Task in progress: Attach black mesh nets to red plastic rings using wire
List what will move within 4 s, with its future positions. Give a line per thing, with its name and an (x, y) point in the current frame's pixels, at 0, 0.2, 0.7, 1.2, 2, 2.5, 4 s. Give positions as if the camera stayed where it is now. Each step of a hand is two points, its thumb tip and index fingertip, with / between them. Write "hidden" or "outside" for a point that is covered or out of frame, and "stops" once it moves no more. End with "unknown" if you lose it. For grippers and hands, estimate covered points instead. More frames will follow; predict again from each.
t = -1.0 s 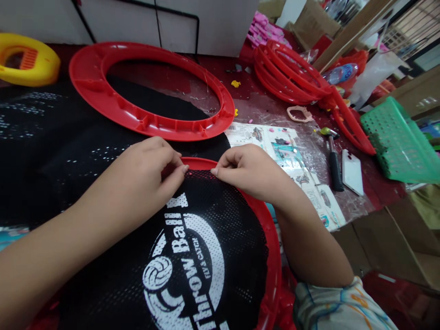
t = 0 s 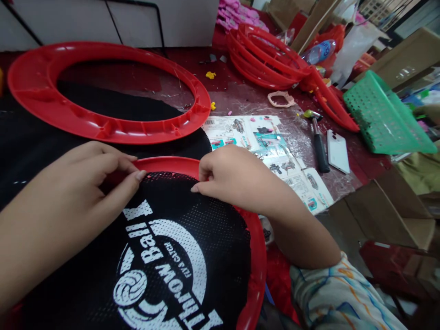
red plastic ring with pegs: (144, 261) (144, 260) (141, 260) (142, 261) (146, 263) (142, 265) (136, 267)
right hand: (198, 182)/(208, 185) (205, 178)/(207, 186) (209, 172)/(207, 178) (208, 176)/(209, 181) (209, 184)/(214, 191) (206, 185)/(209, 190) (222, 182)/(223, 192)

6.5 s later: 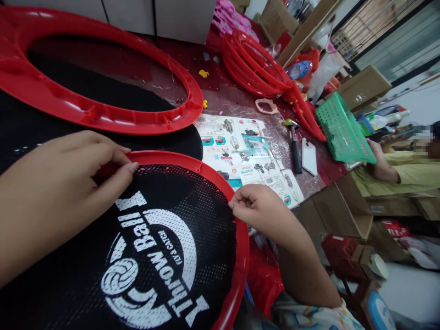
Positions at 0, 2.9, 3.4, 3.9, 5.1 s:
red plastic ring with pegs: (127, 257) hidden hidden (161, 103) hidden
black mesh net with Throw Ball logo: (139, 249) hidden hidden (210, 87) hidden
smooth red plastic cover ring: hidden (102, 95) (119, 124) (190, 101) hidden
right hand: (233, 203)/(236, 212) (304, 66)/(280, 90) (232, 102)/(232, 101) unknown

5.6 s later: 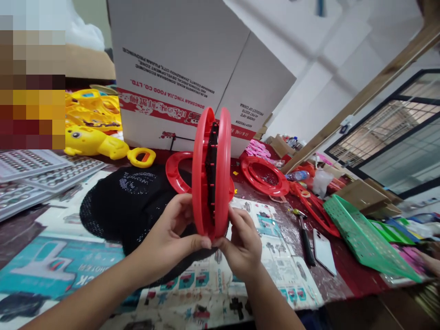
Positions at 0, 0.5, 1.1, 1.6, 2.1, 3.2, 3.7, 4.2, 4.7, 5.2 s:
red plastic ring with pegs: (203, 174) (200, 177) (185, 172) (190, 167) (193, 171) (197, 166) (198, 166) (198, 169) (215, 205) outside
black mesh net with Throw Ball logo: (213, 170) (211, 173) hidden hidden hidden (189, 157) (187, 161) (188, 162) (222, 198) outside
smooth red plastic cover ring: (223, 174) (229, 166) (205, 164) (209, 161) (212, 167) (211, 165) (208, 164) (206, 167) (219, 206) outside
left hand: (212, 236)/(203, 203) (211, 235)/(197, 200) (201, 221)/(197, 171) (206, 229)/(199, 167) (208, 235)/(198, 167) (212, 242)/(192, 162) (212, 243)/(196, 162) (212, 245)/(204, 173) (205, 205)/(196, 198) unknown
right hand: (214, 237)/(232, 205) (219, 234)/(240, 207) (202, 234)/(214, 206) (205, 232)/(215, 208) (205, 239)/(215, 216) (209, 237)/(217, 217) (208, 236)/(214, 217) (210, 240)/(211, 223) (182, 270)/(191, 241) outside/(272, 288)

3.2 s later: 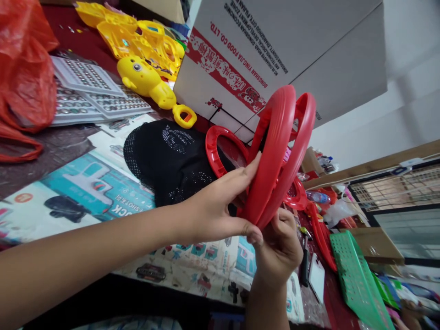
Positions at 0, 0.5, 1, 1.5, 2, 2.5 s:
red plastic ring with pegs: (269, 156) (271, 156) (269, 159) (262, 202) outside outside
black mesh net with Throw Ball logo: (265, 142) (261, 145) (260, 147) (272, 197) outside hidden
smooth red plastic cover ring: (289, 161) (287, 159) (280, 161) (266, 204) outside hidden
left hand: (267, 243)/(269, 149) (265, 243)/(275, 152) (265, 246)/(275, 166) (259, 199)/(242, 186) unknown
right hand: (248, 231)/(271, 217) (248, 230)/(271, 218) (248, 234)/(266, 222) (213, 250)/(229, 226) outside/(329, 324) outside

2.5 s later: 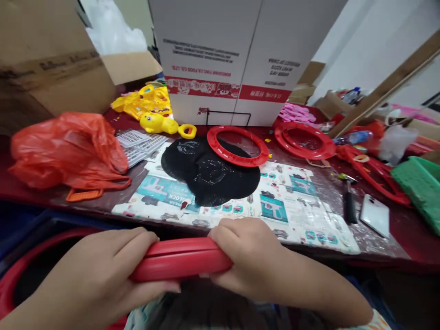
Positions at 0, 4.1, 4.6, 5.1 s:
red plastic ring with pegs: (177, 251) (109, 242) (50, 267) (111, 233)
black mesh net with Throw Ball logo: hidden (112, 231) (106, 242) (102, 251)
smooth red plastic cover ring: (177, 268) (108, 253) (48, 282) (107, 245)
left hand: (168, 278)/(149, 263) (72, 234)/(86, 235) unknown
right hand: (208, 269)/(216, 254) (128, 269)/(147, 238) (136, 278)/(144, 246) (134, 251)/(139, 234)

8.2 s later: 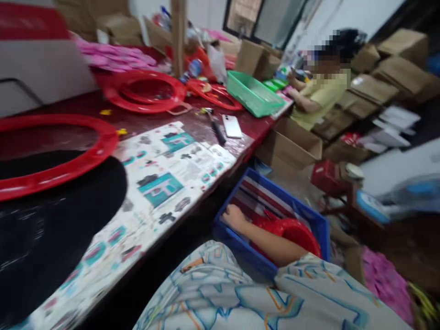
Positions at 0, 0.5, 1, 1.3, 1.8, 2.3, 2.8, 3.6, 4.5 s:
red plastic ring with ribs: (38, 154) (50, 144) (61, 136) (79, 125) (141, 122) (180, 129) (160, 99) hidden (6, 215)
blue plastic crate with striped liner: (274, 225) (271, 201) (268, 165) (268, 165) (268, 165) (268, 165) hidden hidden hidden

